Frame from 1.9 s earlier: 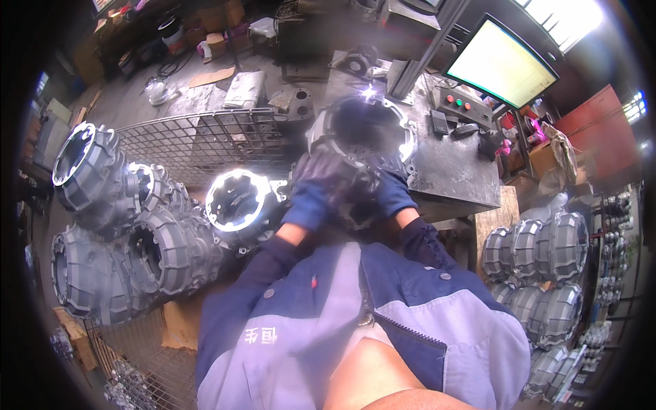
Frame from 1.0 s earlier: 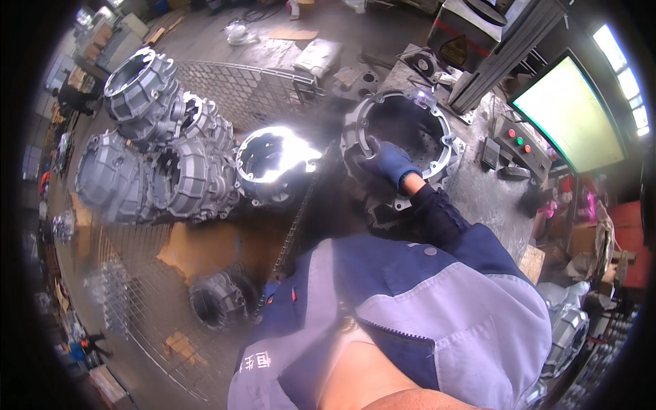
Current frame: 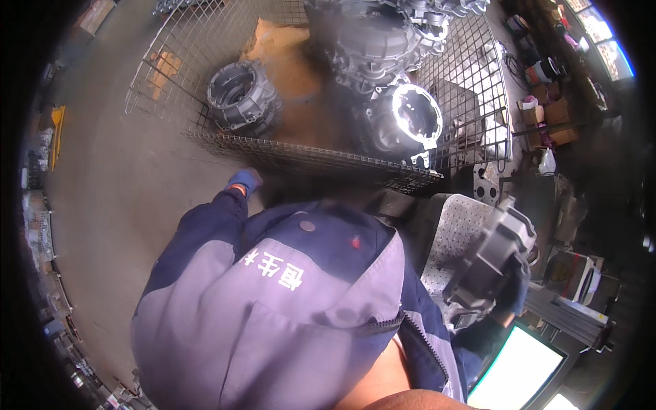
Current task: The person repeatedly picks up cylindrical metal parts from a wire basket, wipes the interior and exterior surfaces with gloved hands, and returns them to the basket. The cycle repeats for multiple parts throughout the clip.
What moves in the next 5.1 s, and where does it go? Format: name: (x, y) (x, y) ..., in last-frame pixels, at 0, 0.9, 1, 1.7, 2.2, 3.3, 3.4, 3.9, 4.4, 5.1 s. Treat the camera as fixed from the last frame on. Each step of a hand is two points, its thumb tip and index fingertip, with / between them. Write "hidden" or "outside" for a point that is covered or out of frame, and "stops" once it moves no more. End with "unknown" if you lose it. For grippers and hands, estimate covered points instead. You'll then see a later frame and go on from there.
cast aluminium housing: (490, 264) (243, 62) (235, 44) (271, 32) (277, 53) (270, 49) (270, 49) (270, 49) (270, 49) hidden
cast aluminium housing: (371, 49) (371, 49) (371, 49) (371, 49) (371, 49) (371, 49) (371, 49) (373, 38) (373, 41) (378, 118)
left hand: (257, 182)/(252, 181) (172, 40)/(168, 31) (170, 38)/(168, 34) (155, 42)/(156, 39) (127, 56)/(127, 53) (164, 37)/(167, 19) (174, 35)/(182, 16) (389, 37)/(388, 24) (404, 28)/(393, 25) (411, 85)/(400, 88)
right hand: (515, 257)/(510, 256) (267, 47)/(296, 66) (256, 31)/(278, 43) (266, 40)/(272, 38) (270, 71)/(272, 72) (292, 126)/(300, 130) (292, 150)/(295, 154) (330, 194)/(330, 191) (361, 220)/(360, 217) (409, 160)/(416, 148)

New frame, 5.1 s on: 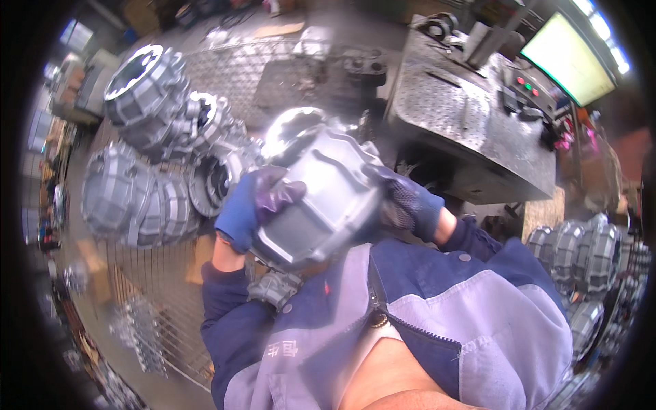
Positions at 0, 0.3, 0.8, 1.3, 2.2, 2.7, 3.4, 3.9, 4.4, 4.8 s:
cast aluminium housing: (316, 197) (410, 144) (448, 105) (432, 107) (432, 112) (432, 110) (430, 112) (429, 111) (431, 107) (436, 110)
left hand: (297, 183)/(295, 188) (436, 157)/(415, 145) (452, 118)/(447, 101) (428, 132)/(427, 117) (432, 132)/(429, 120) (432, 133)/(428, 120) (430, 133)/(426, 119) (427, 132)/(425, 118) (424, 134)/(420, 120) (430, 131)/(426, 120)
right hand: (373, 184)/(357, 170) (472, 192)/(470, 174) (461, 149)/(453, 144) (437, 165)/(435, 155) (446, 158)/(440, 157) (445, 159)/(440, 158) (461, 158)/(453, 158) (452, 160)/(448, 159) (502, 117)/(504, 110) (497, 117)/(503, 114)

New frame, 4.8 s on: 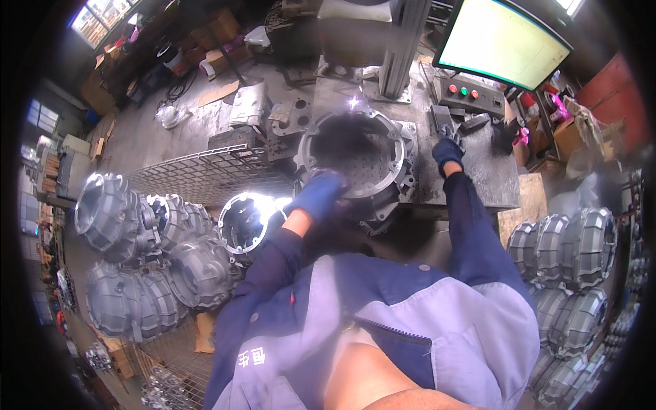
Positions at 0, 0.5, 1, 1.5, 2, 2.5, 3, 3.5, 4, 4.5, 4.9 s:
cast aluminium housing: (358, 166) (359, 164) (360, 163) (357, 165) (355, 165) (359, 163) (356, 160) (357, 156) (353, 157) (259, 297) (221, 356)
left hand: (345, 205)/(339, 193) (346, 198)/(343, 188) (349, 196)/(344, 187) (350, 196)/(346, 186) (351, 196)/(348, 187) (387, 197)/(381, 179) (381, 196)/(374, 185) (385, 196)/(376, 185) (396, 196)/(383, 190) (243, 337)/(234, 325) outside
right hand: (438, 138)/(445, 130) (397, 212)/(391, 210) (382, 229)/(380, 220) (372, 241)/(367, 229) (370, 245)/(366, 235) (383, 235)/(372, 228) (379, 237)/(368, 231) (375, 234)/(367, 227) (422, 189)/(421, 178) (257, 300)/(253, 287) (199, 366)/(202, 368)

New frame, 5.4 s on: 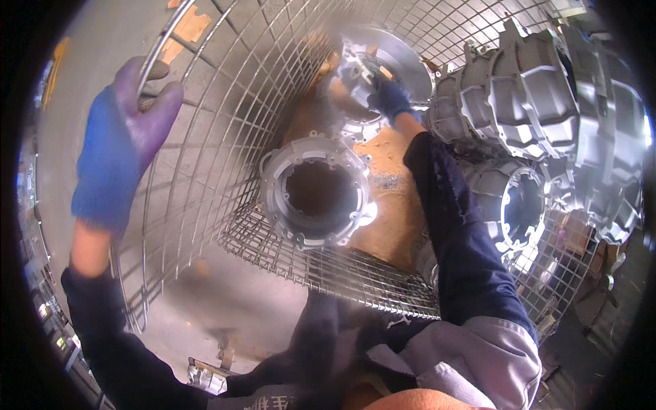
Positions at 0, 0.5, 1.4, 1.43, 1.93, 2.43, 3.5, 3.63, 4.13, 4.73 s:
cast aluminium housing: (377, 74) (367, 85) (390, 106) stops
cast aluminium housing: (507, 207) (507, 207) (507, 207) (507, 207) (505, 209) (538, 289) (465, 393) (462, 390) (463, 389) (461, 379)
left hand: (166, 90)/(157, 70) (155, 104)/(148, 81) (381, 161)/(399, 126) (415, 186)/(434, 154) (507, 224)/(500, 208) (562, 285)/(558, 271) outside/(462, 401) (454, 405)/(458, 396) (456, 399)/(465, 390) (456, 382)/(465, 377)
right hand: (367, 100)/(374, 88) (335, 127)/(340, 117) (404, 332)/(398, 331) (404, 333)/(399, 332) (415, 346)/(413, 344) (462, 334)/(471, 316) (430, 400)/(439, 385) (431, 405)/(439, 386) (432, 389)/(434, 382) (427, 376)/(426, 370)

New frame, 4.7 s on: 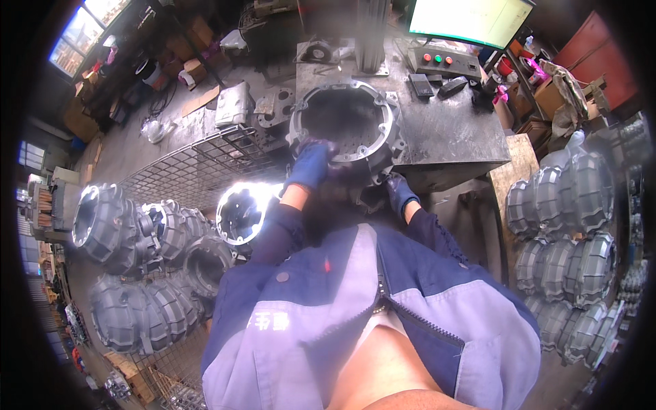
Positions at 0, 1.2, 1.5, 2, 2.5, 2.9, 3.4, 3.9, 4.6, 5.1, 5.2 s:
right hand: (379, 173)/(375, 175) (378, 190)/(374, 179) (376, 185)/(375, 178) (378, 187)/(377, 181) (410, 150)/(410, 147) (428, 113)/(427, 101) (422, 103)/(424, 95) (388, 178)/(394, 176) (375, 197)/(375, 177) (368, 201)/(366, 191) (373, 196)/(371, 191)

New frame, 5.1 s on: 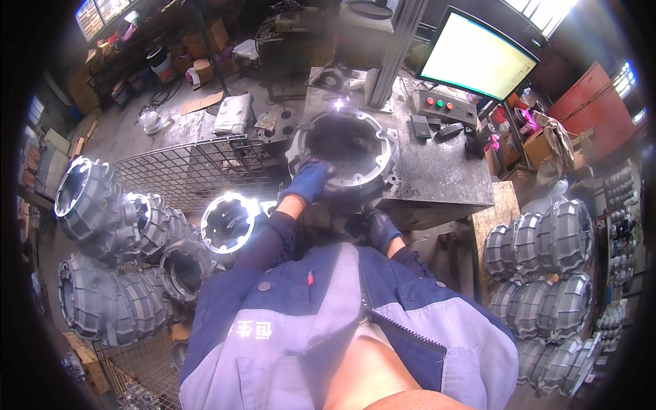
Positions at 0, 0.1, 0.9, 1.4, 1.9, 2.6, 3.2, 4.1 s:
cast aluminium housing: (342, 164) (343, 164) (349, 161) (353, 155) (353, 154) (301, 225) (185, 389) (183, 372)
left hand: (332, 187)/(327, 177) (334, 186)/(327, 177) (378, 190)/(367, 179) (374, 188)/(364, 180) (374, 189)/(366, 181) (347, 218)/(335, 217) (180, 361)/(183, 358) (205, 372)/(207, 372)
right hand: (355, 230)/(354, 220) (360, 226)/(359, 220) (366, 217)/(355, 220) (360, 226)/(351, 226) (361, 232)/(354, 231) (332, 230)/(325, 234) (337, 268)/(340, 267) (356, 291)/(354, 288)

